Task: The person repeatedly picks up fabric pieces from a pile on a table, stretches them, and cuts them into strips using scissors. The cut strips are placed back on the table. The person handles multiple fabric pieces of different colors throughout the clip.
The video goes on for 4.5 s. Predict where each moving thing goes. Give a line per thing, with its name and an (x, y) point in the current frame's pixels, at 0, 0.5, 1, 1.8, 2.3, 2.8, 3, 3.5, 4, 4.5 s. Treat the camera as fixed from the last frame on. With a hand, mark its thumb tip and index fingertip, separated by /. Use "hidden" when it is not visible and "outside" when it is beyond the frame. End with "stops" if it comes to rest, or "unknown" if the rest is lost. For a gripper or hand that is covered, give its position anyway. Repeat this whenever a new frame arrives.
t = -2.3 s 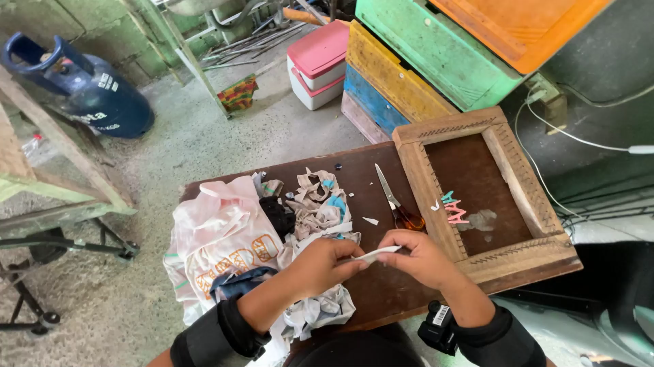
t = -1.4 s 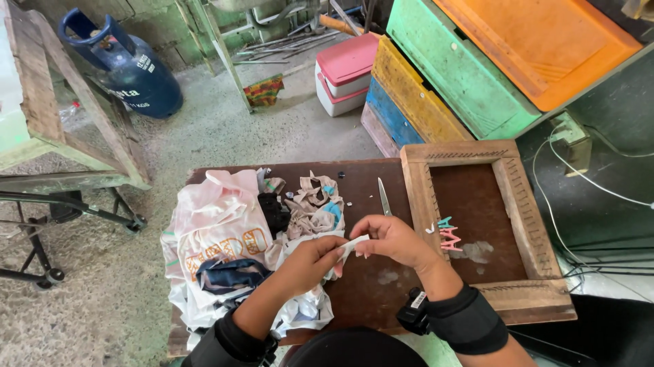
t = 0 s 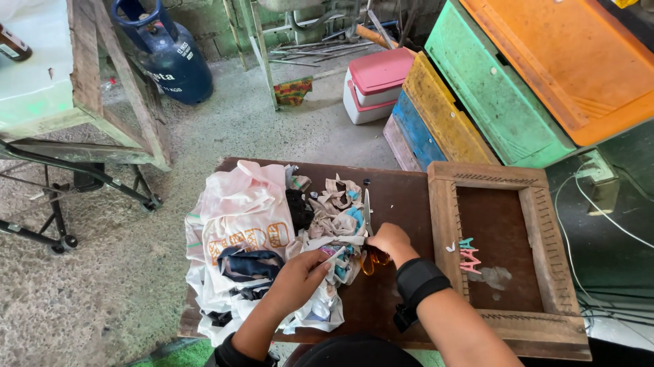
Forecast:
orange-handled scissors: (369, 232) (382, 228) (403, 224) stops
long knotted multicolored fabric strip: (334, 255) (313, 252) (339, 266) (401, 272) (506, 242) (409, 291) (490, 260) (409, 292) (576, 255) (498, 250)
left hand: (329, 266)/(328, 264) (306, 263)/(307, 259) (336, 283)/(340, 282) (365, 285)/(364, 282) (350, 282)/(353, 275) (400, 292)/(403, 279) (374, 284)/(385, 272) (407, 280)/(399, 278) (345, 274)/(341, 270) (370, 267)/(373, 256)
right hand: (367, 239)/(381, 244) (377, 234)/(379, 229) (365, 237)/(362, 235) (418, 244)/(410, 238) (632, 231)/(595, 256) (402, 296)/(400, 285) (530, 251)/(507, 243) (402, 293)/(397, 270) outside/(645, 253) (548, 235)/(518, 239)

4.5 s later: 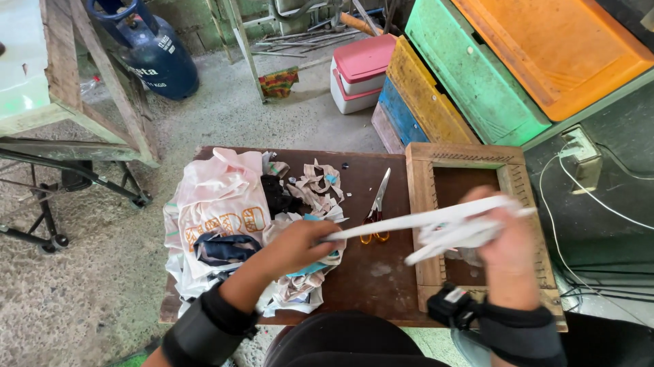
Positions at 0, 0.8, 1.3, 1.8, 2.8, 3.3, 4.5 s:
long knotted multicolored fabric strip: (460, 226) (458, 217) (381, 263) (499, 218) (372, 254) (547, 223) (362, 272)
left hand: (337, 248)/(341, 238) (307, 243)/(314, 242) (374, 257)/(371, 250) (298, 242)/(302, 240) (360, 246)/(370, 239) (277, 244)/(280, 247) (373, 263)/(366, 262)
right hand: (508, 210)/(481, 216) (518, 195)/(508, 204) (382, 263)/(380, 244) (555, 211)/(559, 211) (378, 267)/(371, 233) (608, 214)/(581, 196) (381, 268)/(376, 243)

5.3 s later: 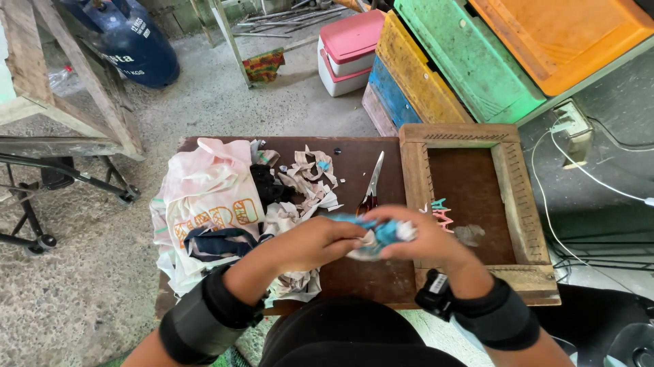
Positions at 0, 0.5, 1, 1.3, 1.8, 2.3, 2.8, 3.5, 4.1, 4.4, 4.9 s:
long knotted multicolored fabric strip: (376, 236) (482, 199) (382, 233) (499, 191) (372, 248) (471, 205) (420, 211) (377, 251) (394, 215) (447, 211) (537, 212)
left hand: (357, 248)/(368, 239) (290, 229)/(292, 234) (348, 242)/(355, 231) (283, 229)/(286, 235) (363, 237)/(369, 229) (291, 229)/(296, 229) (328, 231)/(339, 223) (367, 246)/(370, 237) (351, 239)/(350, 237) (338, 234)/(344, 228) (280, 247)/(288, 235)
right hand: (382, 257)/(368, 222) (512, 187)/(512, 184) (396, 228)/(390, 224) (557, 181)/(544, 181) (374, 241)/(369, 231) (527, 185)/(521, 185) (463, 193)/(458, 199) (379, 255)/(373, 239) (415, 228)/(410, 192) (508, 195)/(487, 186) (611, 207)/(590, 208)

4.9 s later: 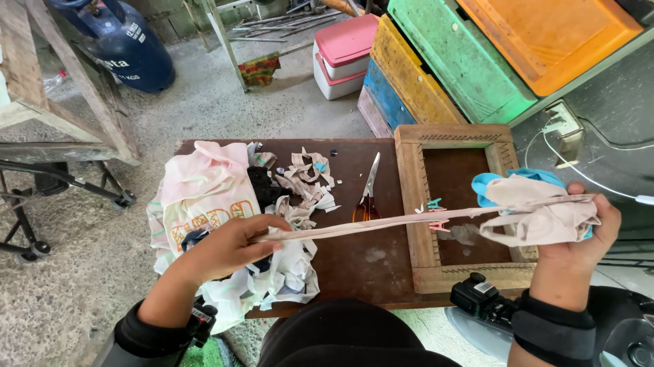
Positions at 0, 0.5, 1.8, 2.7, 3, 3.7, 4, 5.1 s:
long knotted multicolored fabric strip: (531, 209) (500, 207) (425, 209) (501, 200) (503, 198) (503, 213) (481, 218) (369, 198)
left hand: (279, 248)/(287, 235) (283, 250)/(297, 248) (310, 224)/(315, 217) (278, 238)/(279, 230) (270, 246)/(261, 239) (262, 251)/(249, 242) (283, 281)/(286, 261) (318, 229)/(323, 230)
right hand: (603, 204)/(583, 204) (567, 187)/(553, 186) (467, 197)/(460, 186) (579, 191)/(556, 194) (578, 194)/(559, 199) (589, 212)/(571, 218) (554, 208)/(538, 222) (402, 172)/(392, 175)

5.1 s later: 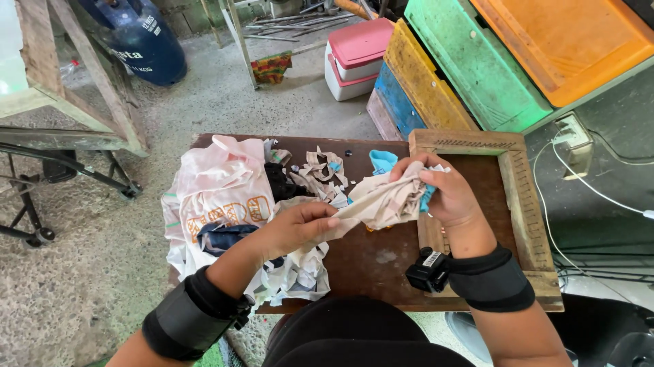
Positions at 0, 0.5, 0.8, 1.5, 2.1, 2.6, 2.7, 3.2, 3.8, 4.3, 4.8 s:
long knotted multicolored fabric strip: (390, 196) (400, 202) (404, 202) (417, 191) (464, 184) (505, 195) (511, 195) (510, 189) (522, 191) (482, 205) (459, 222)
left hand: (336, 225)/(341, 227) (348, 232)/(343, 217) (347, 229)/(341, 224) (343, 257)/(339, 253) (307, 250)/(304, 250) (262, 233)/(265, 234) (260, 235)/(264, 233) (249, 231)/(253, 227) (233, 232)/(238, 222) (248, 254)/(251, 248) (399, 272)/(408, 231)
right hand: (426, 171)/(415, 174) (443, 184)/(427, 184) (448, 186)/(432, 182) (465, 169)/(449, 169) (524, 168)/(505, 171) (568, 186)/(553, 190) (572, 186)/(557, 191) (575, 178)/(556, 176) (589, 182)/(573, 183) (539, 184)/(523, 184) (512, 200)/(490, 196)

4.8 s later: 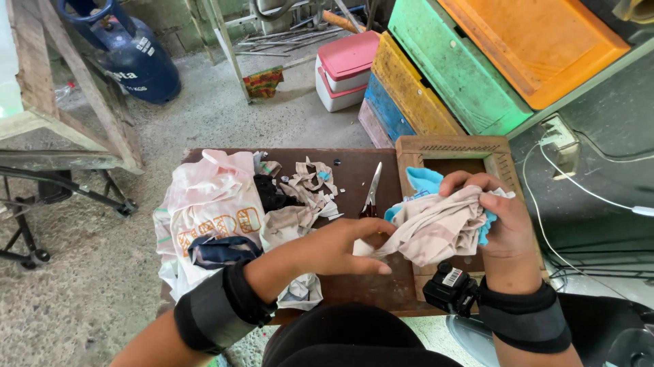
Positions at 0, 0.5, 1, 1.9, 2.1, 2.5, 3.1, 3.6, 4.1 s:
long knotted multicolored fabric strip: (439, 221) (456, 227) (428, 237) (359, 241) (361, 236) (369, 229) (380, 228) (376, 242) (379, 230)
left hand: (383, 274)/(391, 233) (358, 226)/(367, 221) (339, 216)/(342, 207) (312, 212)/(323, 214) (313, 217)/(327, 209) (327, 232)/(330, 225) (334, 251)/(339, 240) (360, 245)/(358, 241) (361, 250)/(354, 248)
right hand: (489, 197)/(468, 194) (496, 209)/(482, 202) (457, 208)/(442, 210) (372, 232)/(366, 231) (377, 229)/(371, 229) (389, 225)/(388, 215) (399, 224)/(393, 219) (391, 243)/(389, 234) (386, 243)/(394, 233)

